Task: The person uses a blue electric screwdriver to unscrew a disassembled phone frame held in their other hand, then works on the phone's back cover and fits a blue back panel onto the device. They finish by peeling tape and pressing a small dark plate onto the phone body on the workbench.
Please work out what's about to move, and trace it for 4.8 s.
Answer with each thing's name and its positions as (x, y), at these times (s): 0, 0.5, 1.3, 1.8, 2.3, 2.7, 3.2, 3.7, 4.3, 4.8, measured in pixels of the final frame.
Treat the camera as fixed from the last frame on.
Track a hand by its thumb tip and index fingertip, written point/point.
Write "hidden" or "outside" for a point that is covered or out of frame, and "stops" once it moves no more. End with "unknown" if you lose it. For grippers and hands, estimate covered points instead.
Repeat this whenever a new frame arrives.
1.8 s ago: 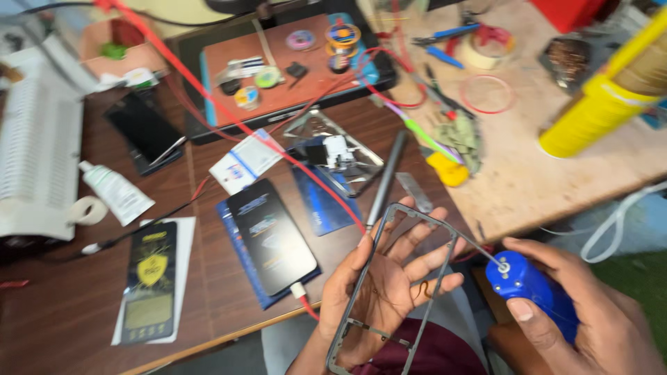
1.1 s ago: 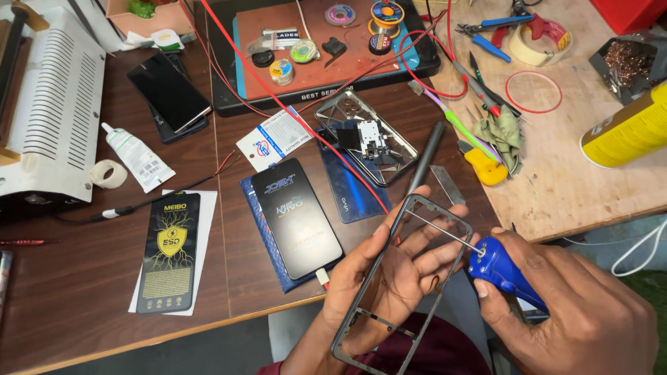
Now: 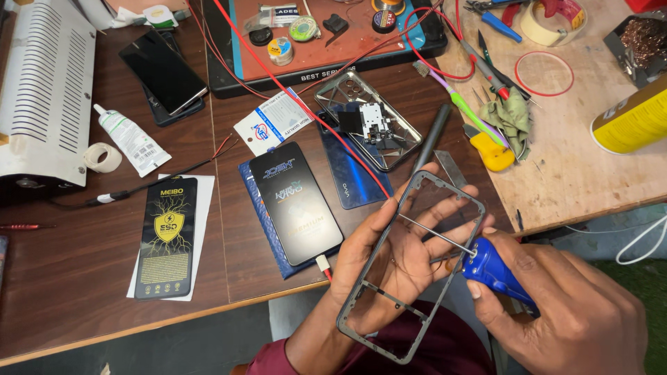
dark gray phone frame: (411, 267) (412, 264) (413, 266) (413, 267) (413, 268) (413, 267) (414, 269) (417, 270) (417, 268) (424, 254)
blue electric screwdriver: (495, 272) (485, 280) (499, 275) (499, 277) (497, 279) (497, 281) (500, 279) (509, 280) (537, 281) (482, 317)
left hand: (389, 197)/(438, 165) (391, 193)/(436, 162) (390, 191)/(441, 164) (394, 190)/(444, 165) (393, 190)/(443, 164) (393, 192)/(444, 166) (396, 195)/(442, 167) (400, 194)/(447, 167) (400, 194)/(445, 167) (400, 185)/(439, 160)
right hand: (478, 278)/(499, 233) (470, 287)/(484, 241) (478, 280)/(502, 235) (480, 284)/(500, 237) (480, 284)/(500, 239) (478, 286)/(500, 241) (481, 282)/(501, 240) (489, 280)/(506, 237) (511, 285)/(528, 239) (464, 321)/(479, 270)

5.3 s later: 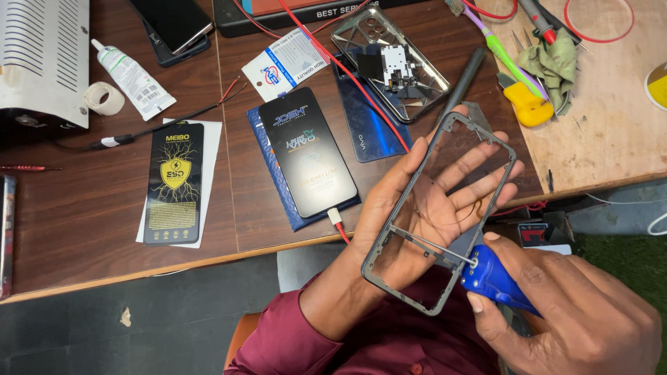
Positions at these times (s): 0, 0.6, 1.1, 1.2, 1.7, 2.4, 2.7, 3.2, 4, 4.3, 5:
blue electric screwdriver: (495, 279) (493, 282) (495, 282) (494, 282) (499, 284) (504, 287) (514, 281) (500, 287) (507, 285) (502, 287) (495, 289)

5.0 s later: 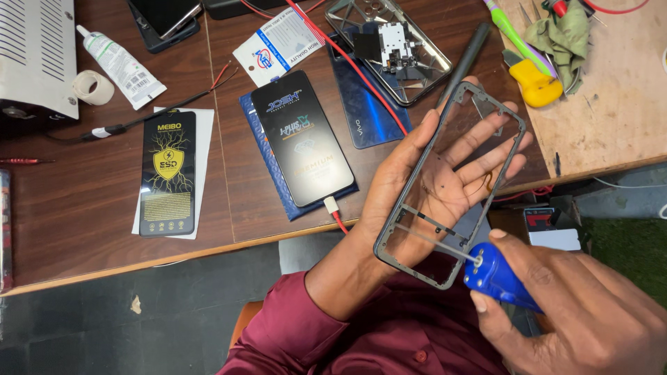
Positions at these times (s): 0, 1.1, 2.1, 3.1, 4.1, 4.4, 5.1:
dark gray phone frame: hidden (446, 179) (427, 160) (411, 153) (408, 156) (411, 164) (438, 258)
blue electric screwdriver: (498, 277) (489, 292) (503, 306) (500, 310) (516, 297) (528, 282) (590, 245)
right hand: (476, 281)/(502, 231) (471, 303)/(484, 246) (484, 313)/(502, 265) (477, 313)/(498, 269) (492, 297)/(515, 259) (502, 286)/(530, 245) (557, 244)/(559, 208)

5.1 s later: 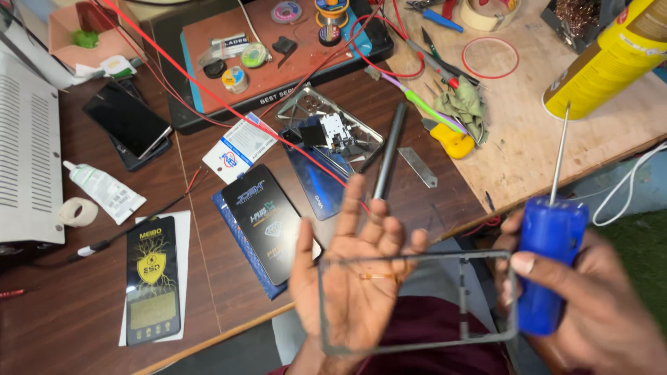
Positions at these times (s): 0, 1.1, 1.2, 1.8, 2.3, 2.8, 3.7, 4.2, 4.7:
dark gray phone frame: (417, 302) (417, 258) (410, 255) (405, 253) stops
blue electric screwdriver: (548, 260) (560, 273) (529, 293) (486, 291) (487, 292) (487, 295) stops
left hand: (302, 218)/(362, 178) (383, 214)/(418, 179) (373, 211)/(413, 173) (368, 210)/(403, 169) stops
right hand: (521, 265)/(514, 231) (537, 284)/(531, 219) (516, 316)/(514, 250) (464, 301)/(469, 250) (466, 301)/(469, 249) (463, 302)/(469, 251) (465, 303)/(468, 253) stops

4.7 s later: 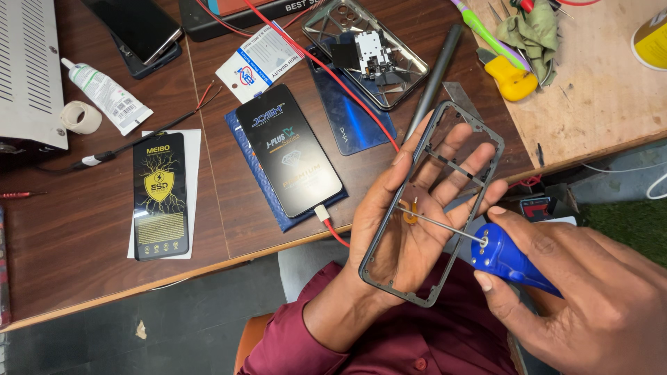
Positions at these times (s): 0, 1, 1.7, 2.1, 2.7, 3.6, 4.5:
blue electric screwdriver: (509, 258) (503, 260) (496, 265) (494, 265) (491, 264) (487, 267) (486, 269)
right hand: (483, 267)/(499, 215) (477, 270)/(492, 216) (476, 274)/(489, 222) (474, 275)/(488, 222) (471, 277)/(486, 223) (469, 281)/(486, 229) (467, 281)/(483, 230)

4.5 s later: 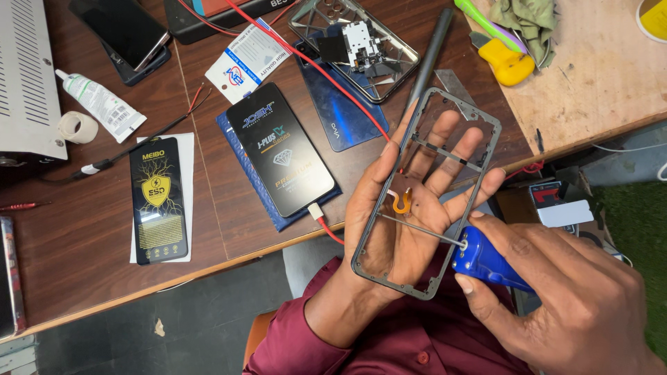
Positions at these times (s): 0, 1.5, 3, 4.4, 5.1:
dark gray phone frame: (426, 193) (426, 187) (435, 184) (429, 171) (401, 158)
blue electric screwdriver: (489, 260) (472, 283) (483, 275) (475, 297) (501, 295)
left hand: (389, 144)/(424, 105) (389, 140)/(419, 106) (397, 141)/(426, 114) (390, 125)/(424, 102) (354, 118)/(384, 94)
right hand: (470, 273)/(484, 220) (456, 297)/(465, 243) (466, 287)/(475, 230) (458, 308)/(468, 257) (482, 303)/(490, 246)

